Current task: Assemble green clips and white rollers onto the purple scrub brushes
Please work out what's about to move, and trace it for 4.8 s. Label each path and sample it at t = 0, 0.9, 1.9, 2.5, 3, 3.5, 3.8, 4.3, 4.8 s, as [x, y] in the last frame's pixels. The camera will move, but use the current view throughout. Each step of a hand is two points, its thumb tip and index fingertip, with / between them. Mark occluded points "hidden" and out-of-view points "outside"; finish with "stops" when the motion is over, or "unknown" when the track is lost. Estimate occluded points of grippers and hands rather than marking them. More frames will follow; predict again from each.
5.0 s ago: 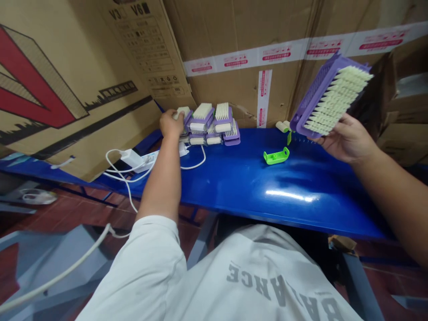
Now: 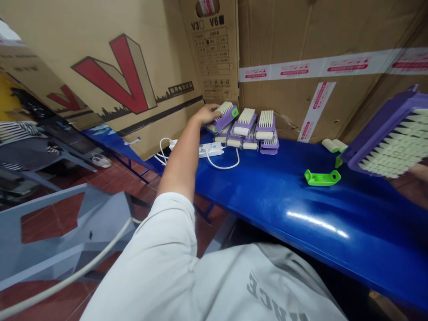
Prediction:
purple scrub brush with clip and roller: [225, 116] [224, 124] hidden [228, 138] stops
purple scrub brush with clip and roller: [245, 122] [245, 122] [245, 122] [245, 122] [245, 122] [245, 122] [240, 119] [232, 117] [231, 116]
purple scrub brush with clip and roller: [266, 124] [266, 124] [266, 124] [266, 124] [266, 121] [261, 121] [261, 120] [251, 121] [251, 121]
right hand: [397, 160]/[401, 157] [385, 167]/[389, 151] [379, 168]/[387, 153] [388, 167]/[386, 146] [387, 167]/[387, 150] [398, 161]/[391, 144] [400, 160]/[393, 142] [396, 160]/[393, 143] [400, 159]/[391, 145]

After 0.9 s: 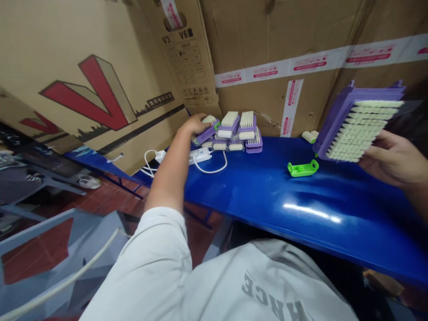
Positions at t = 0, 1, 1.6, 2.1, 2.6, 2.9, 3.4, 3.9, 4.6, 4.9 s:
purple scrub brush: [358, 123] [355, 124] [352, 127] [349, 129] [354, 125] [355, 125] [355, 124] [353, 124] [340, 128] [331, 133]
purple scrub brush with clip and roller: [207, 129] hidden [205, 145] stops
purple scrub brush with clip and roller: [229, 124] [229, 124] [229, 124] [229, 124] [229, 124] [222, 123] [215, 122] [213, 121] [208, 134] [208, 134]
purple scrub brush with clip and roller: [247, 125] [247, 125] [247, 125] [246, 121] [242, 122] [242, 121] [234, 123] [233, 123] [230, 127] [230, 127]
right hand: [350, 151]/[353, 136] [345, 153]/[352, 138] [353, 151]/[350, 132] [352, 151]/[351, 135] [359, 145]/[353, 130] [360, 144]/[355, 128] [358, 143]/[354, 129] [360, 143]/[353, 131] [343, 151]/[341, 137] [333, 155]/[333, 138]

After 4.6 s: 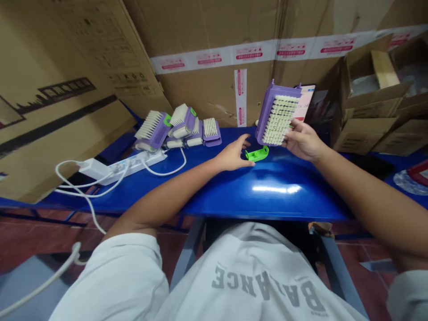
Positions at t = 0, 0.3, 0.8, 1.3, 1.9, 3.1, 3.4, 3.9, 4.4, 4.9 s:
purple scrub brush: [278, 115] [273, 120] [290, 114] [292, 115] [273, 128] [277, 126] [305, 104] [289, 112] [280, 121] [273, 128]
green plastic clip: [257, 155] [259, 157] [252, 155] [246, 144] [247, 145] [248, 141] [249, 141] [249, 142] [249, 141] [246, 143]
left hand: [252, 164]/[251, 135] [253, 165]/[255, 143] [252, 154]/[249, 144] [245, 136]/[246, 134] [252, 146]/[250, 132] [252, 144]/[249, 132] [251, 142]/[247, 131] [251, 143]/[248, 132] stops
right hand: [282, 134]/[281, 123] [276, 139]/[275, 125] [295, 118]/[291, 111] [287, 130]/[292, 118] [272, 141]/[277, 130] [274, 139]/[280, 129] [293, 123]/[301, 118] [284, 129]/[291, 125] [275, 136]/[282, 125] [269, 142]/[272, 134]

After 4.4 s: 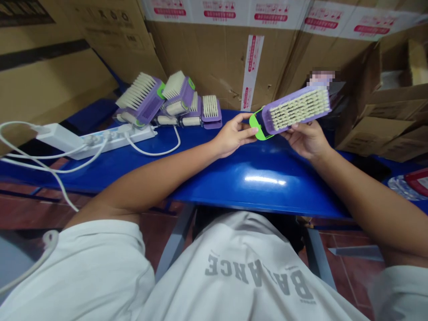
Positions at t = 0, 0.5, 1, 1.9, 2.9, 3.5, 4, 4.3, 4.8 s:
purple scrub brush: [296, 109] [286, 116] [285, 116] [286, 116] [288, 117] [291, 114] [319, 96] [298, 115] [259, 132]
green plastic clip: [257, 127] [254, 129] [254, 130] [256, 131] [255, 126] [257, 125] [261, 141] [256, 149] [253, 158]
left hand: [259, 130]/[255, 119] [259, 132]/[255, 120] [259, 131]/[255, 120] [262, 134]/[254, 123] [260, 131]/[252, 121] [263, 132]/[255, 120] [255, 145]/[247, 136] [257, 145]/[241, 137] [246, 152]/[260, 110]
right hand: [288, 126]/[295, 114] [279, 132]/[282, 123] [281, 131]/[284, 123] [280, 132]/[282, 121] [284, 131]/[290, 118] [283, 133]/[287, 116] [310, 112]/[314, 110] [307, 112]/[298, 114] [265, 147]/[260, 134]

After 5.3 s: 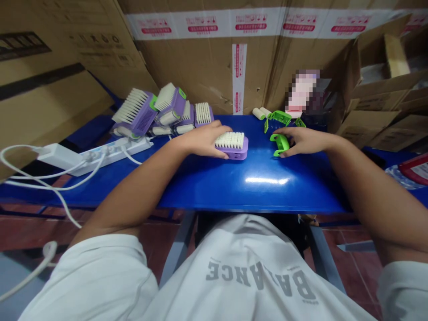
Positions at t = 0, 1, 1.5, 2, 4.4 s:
purple scrub brush: [229, 145] [244, 152] stops
green plastic clip: [280, 144] [267, 154] stops
left hand: [228, 159]/[233, 135] [243, 165]/[247, 141] [244, 165]/[246, 140] [244, 165]/[247, 140] [229, 167]/[231, 145]
right hand: [278, 157]/[268, 138] [260, 169]/[251, 144] [254, 168]/[252, 145] [253, 166]/[253, 148] [270, 163]/[260, 150]

